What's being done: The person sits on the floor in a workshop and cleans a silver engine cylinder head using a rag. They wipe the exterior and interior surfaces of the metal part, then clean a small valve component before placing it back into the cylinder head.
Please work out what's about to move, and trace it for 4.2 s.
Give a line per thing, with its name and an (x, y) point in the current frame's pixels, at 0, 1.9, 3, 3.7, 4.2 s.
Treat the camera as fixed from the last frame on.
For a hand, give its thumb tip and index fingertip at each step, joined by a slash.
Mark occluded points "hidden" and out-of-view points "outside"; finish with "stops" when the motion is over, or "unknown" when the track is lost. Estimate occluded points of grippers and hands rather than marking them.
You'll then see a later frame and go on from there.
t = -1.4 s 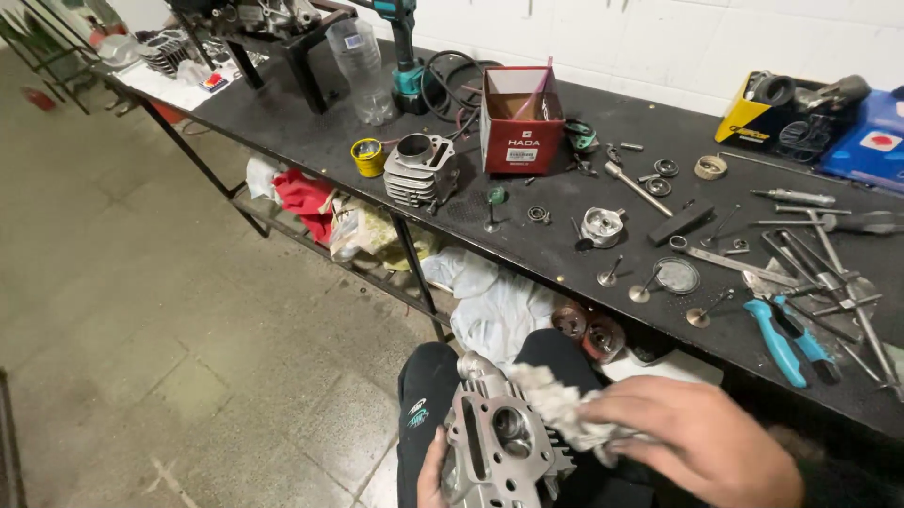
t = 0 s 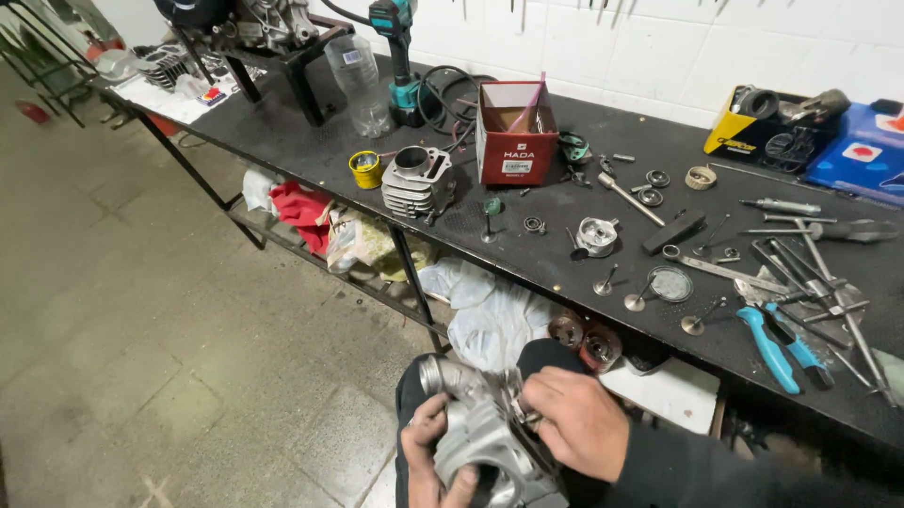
silver engine cylinder head: (487, 449) hidden (524, 452) (516, 450) (515, 451)
dirty white rag: (525, 409) (618, 432) (554, 419) (561, 438) (550, 426)
right hand: (546, 422)/(532, 403) (622, 425)/(611, 392) (598, 449)/(583, 427) (567, 443)/(544, 434) (580, 445)/(540, 412)

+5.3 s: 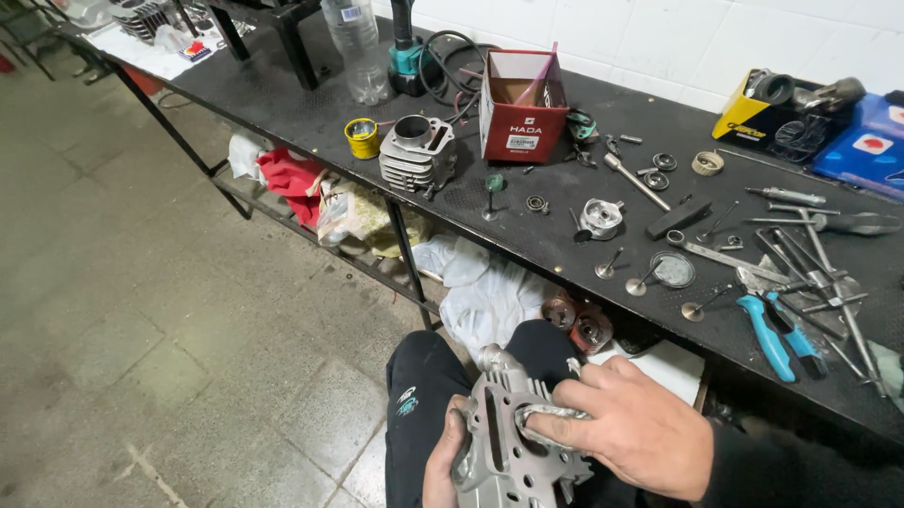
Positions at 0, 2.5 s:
dirty white rag: (554, 418) (648, 430)
right hand: (578, 444)/(529, 425) (701, 382)/(641, 390)

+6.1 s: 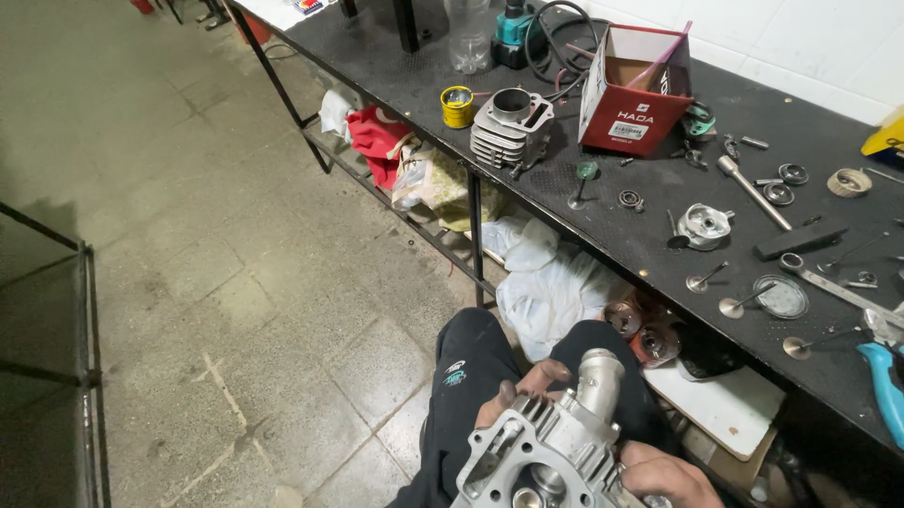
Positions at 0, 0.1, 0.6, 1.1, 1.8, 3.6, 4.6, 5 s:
silver engine cylinder head: (544, 468) (547, 472) (552, 472) (554, 475) (554, 480) (566, 460) (581, 502) (577, 502)
dirty white rag: (650, 500) (655, 504) (662, 502) (668, 507) outside (690, 496) (633, 500) outside
left hand: (499, 457)/(556, 448) (498, 384)/(556, 376) (497, 383)/(548, 376) (496, 388)/(552, 377) (494, 390)/(548, 374) (521, 502)/(547, 504) (545, 424)/(588, 431) (545, 418)/(568, 428)
right hand: outside/(632, 488) (633, 507)/(637, 487) outside/(633, 478) outside/(636, 482) outside/(635, 490) (705, 500)/(688, 452) outside/(600, 499) outside

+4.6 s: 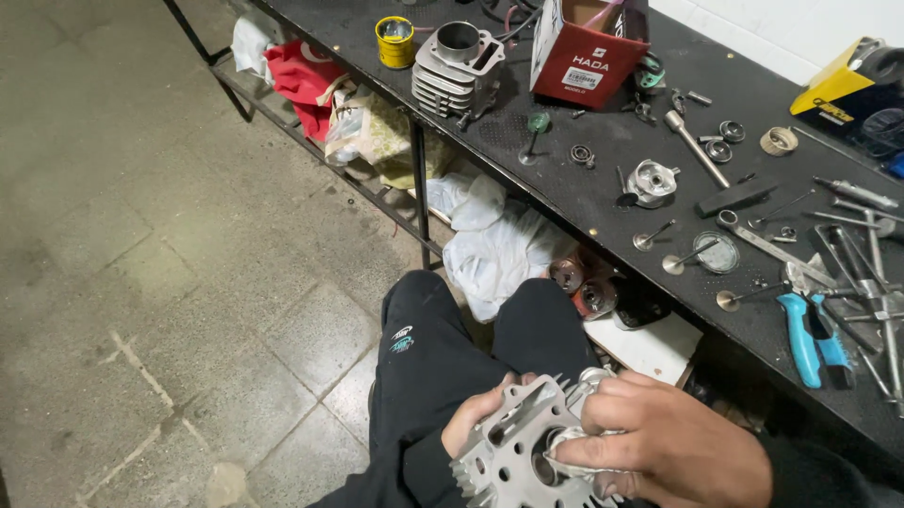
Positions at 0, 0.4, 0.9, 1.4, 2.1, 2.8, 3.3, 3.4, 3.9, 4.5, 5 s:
silver engine cylinder head: (537, 452) (533, 455) (510, 460) (509, 460) (529, 461) (532, 463) (527, 459) (525, 457) (513, 454) stops
dirty white rag: (590, 454) (656, 468) (648, 482) (651, 486) (657, 491) (659, 498) (648, 489) (646, 486) (632, 474) (586, 478) (585, 475)
left hand: (501, 380)/(544, 383) (501, 375)/(525, 383) (502, 404)/(518, 421) (509, 376)/(534, 392) (498, 370)/(543, 385) (486, 368)/(542, 395) (464, 374)/(531, 397) (457, 378)/(528, 397) (452, 375)/(517, 394) (456, 392)/(507, 396) (464, 384)/(510, 392)
right hand: (604, 497)/(558, 457) (666, 494)/(638, 464) (637, 499)/(612, 461) (639, 501)/(613, 470) (645, 506)/(621, 479) outside/(630, 481) outside/(620, 470) outside/(620, 464) (624, 496)/(605, 457) (603, 507)/(570, 485) (601, 505)/(571, 488)

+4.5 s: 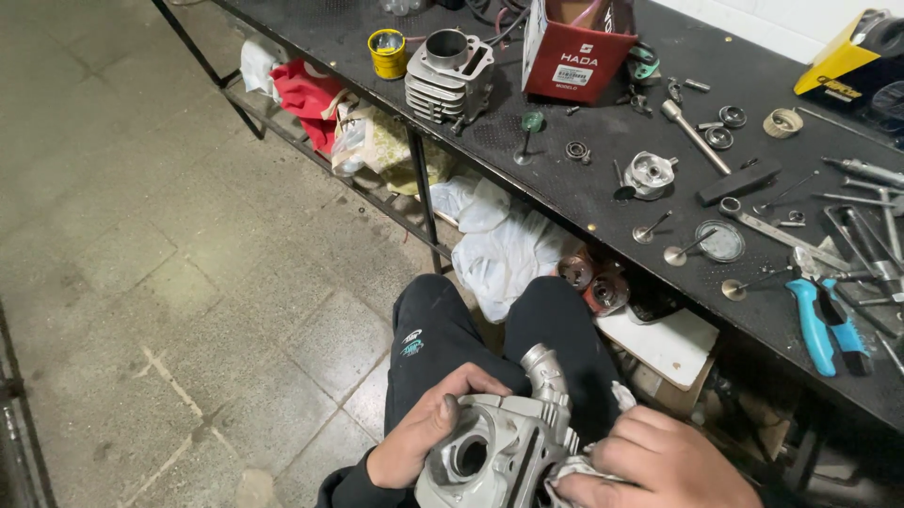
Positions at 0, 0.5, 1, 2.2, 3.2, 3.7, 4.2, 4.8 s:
silver engine cylinder head: (497, 452) (504, 449) (508, 453) (488, 368) outside outside outside outside
dirty white rag: (582, 477) (580, 474) (637, 469) hidden outside outside outside (660, 398)
left hand: (444, 395)/(501, 396) (453, 386)/(505, 393) (444, 390)/(499, 395) (442, 312)/(493, 321) (622, 291)/(709, 335) (635, 320)/(717, 365) (671, 404)/(687, 408) (653, 401)/(642, 389)
right hand: (599, 507)/(565, 484) (597, 504)/(565, 487) (649, 492)/(616, 435) (559, 417)/(559, 350) outside outside outside (666, 424)/(700, 353)

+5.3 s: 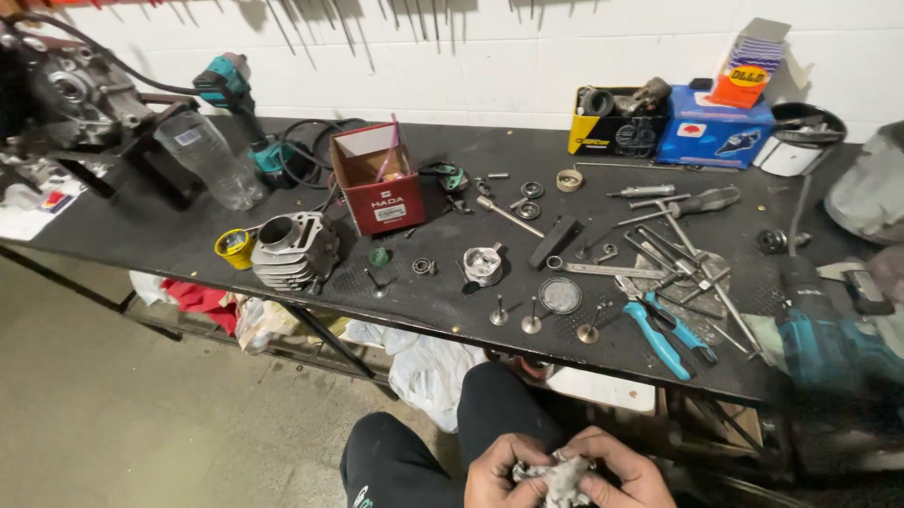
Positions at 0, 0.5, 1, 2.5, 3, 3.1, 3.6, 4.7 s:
dirty white rag: (557, 483) (540, 477) (543, 480) (632, 490) (714, 491) (697, 488) (725, 472) outside
small metal valve: (727, 339) (727, 339) (727, 339) (727, 339) (724, 363) (723, 369) (718, 403) hidden
left hand: (547, 477)/(540, 464) (535, 466)/(516, 462) (525, 465)/(514, 455) (582, 451)/(579, 399) (773, 340)/(768, 335) (772, 333)/(768, 329) (754, 416)/(751, 397) outside/(730, 500)
right hand: (582, 486)/(567, 459) (571, 492)/(566, 467) (583, 489)/(565, 468) (664, 503)/(661, 482) outside/(739, 483) (769, 504)/(746, 457) (792, 459)/(759, 417) (694, 474)/(674, 446)

